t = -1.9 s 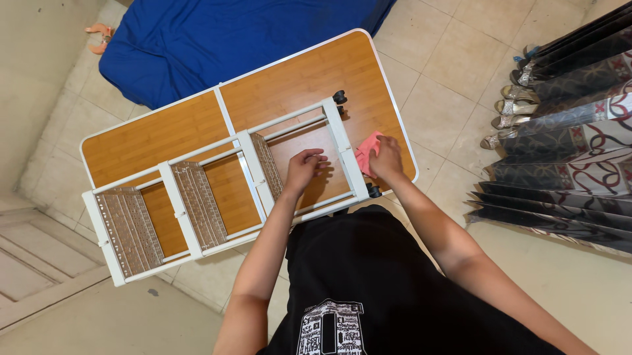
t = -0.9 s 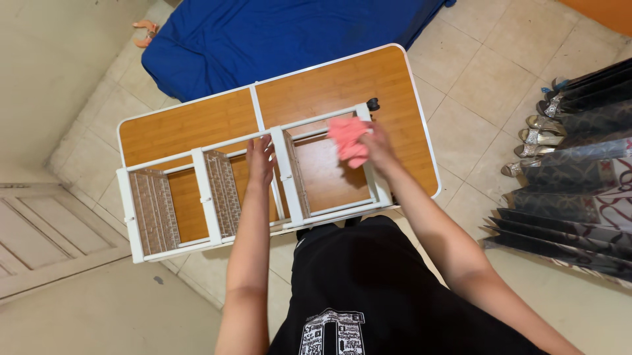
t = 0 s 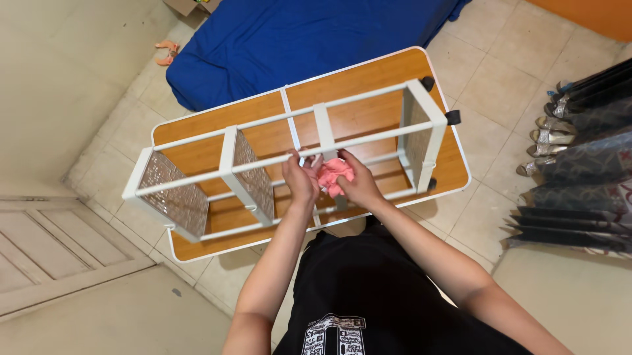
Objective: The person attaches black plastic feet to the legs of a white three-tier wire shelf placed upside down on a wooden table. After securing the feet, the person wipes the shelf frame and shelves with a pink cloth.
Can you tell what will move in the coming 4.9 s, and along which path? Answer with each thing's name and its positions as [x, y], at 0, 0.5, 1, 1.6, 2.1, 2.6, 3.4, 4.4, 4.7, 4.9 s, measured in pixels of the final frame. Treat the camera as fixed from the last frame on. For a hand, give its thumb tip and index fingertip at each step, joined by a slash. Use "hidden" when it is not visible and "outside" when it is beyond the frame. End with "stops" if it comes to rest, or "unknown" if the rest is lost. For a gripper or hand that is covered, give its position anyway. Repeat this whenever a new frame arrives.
white tiered shelf rack with black wheels: [291, 164] [293, 154] [296, 151] [295, 162] [295, 163] [282, 156] [268, 158] [292, 166] stops
pink cloth: [335, 175] [345, 184] [364, 154] [329, 145] [318, 129] [314, 149] [408, 114] [350, 111] [405, 94] [417, 108]
left hand: [295, 153]/[295, 151] [311, 173]/[315, 168] [325, 179]/[332, 183] [334, 182]/[317, 156] [342, 186]/[332, 184] [325, 177]/[321, 172] [318, 173]/[307, 171] [328, 174]/[319, 188] stops
right hand: [337, 175]/[339, 146] [348, 179]/[343, 165] [360, 157]/[382, 137] [334, 165]/[330, 144] [329, 145]/[318, 127] [327, 171]/[315, 153] [415, 131]/[418, 112] [368, 119]/[354, 115] [419, 109]/[411, 93] [433, 120]/[425, 109]

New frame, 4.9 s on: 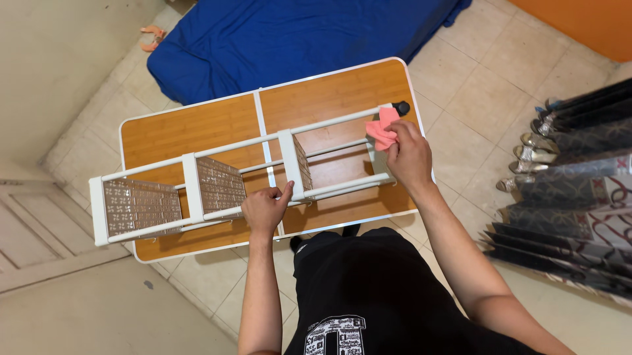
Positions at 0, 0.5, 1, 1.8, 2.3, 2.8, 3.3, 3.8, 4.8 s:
white tiered shelf rack with black wheels: [249, 177] [252, 178] [254, 178] [269, 182] [273, 181] [273, 176] [256, 165] [245, 157] [239, 161]
pink cloth: [382, 128] [351, 167] [281, 178] [288, 139] [245, 157] [232, 154] [199, 142] [212, 176] [176, 194]
left hand: [292, 184]/[280, 201] [294, 190]/[285, 193] [268, 223]/[270, 201] [232, 210]/[208, 186] [232, 211]/[215, 189] [220, 226]/[208, 197] [201, 210]/[202, 201] [197, 202]/[197, 193] [192, 213]/[170, 182]
right hand: [397, 142]/[390, 130] [365, 174]/[358, 164] [291, 194]/[285, 178] [296, 148]/[292, 132] [256, 166]/[248, 149] [243, 159]/[236, 147] [200, 159]/[197, 147] [216, 197]/[206, 185] [182, 213]/[179, 181]

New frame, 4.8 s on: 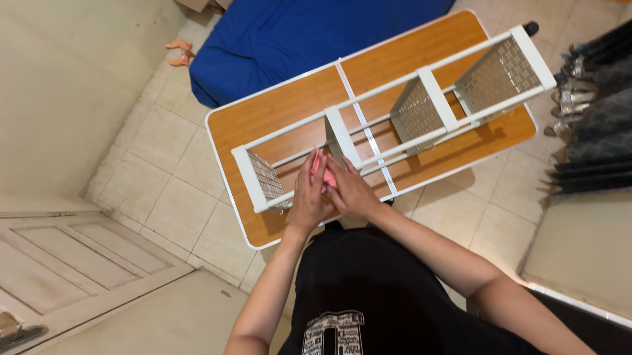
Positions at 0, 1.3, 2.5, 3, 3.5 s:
white tiered shelf rack with black wheels: [387, 126] [392, 123] [390, 142] [383, 126] [380, 134]
pink cloth: [322, 171] [278, 137] [301, 149] [305, 167] [311, 195]
left hand: [334, 190]/[323, 157] [278, 144]/[275, 127] [282, 138]/[294, 138] [287, 159]/[295, 159] [296, 188]/[302, 187]
right hand: [328, 189]/[323, 157] [332, 186]/[326, 178] [466, 74]/[457, 76] [479, 90]/[471, 89] [474, 128]/[468, 122]

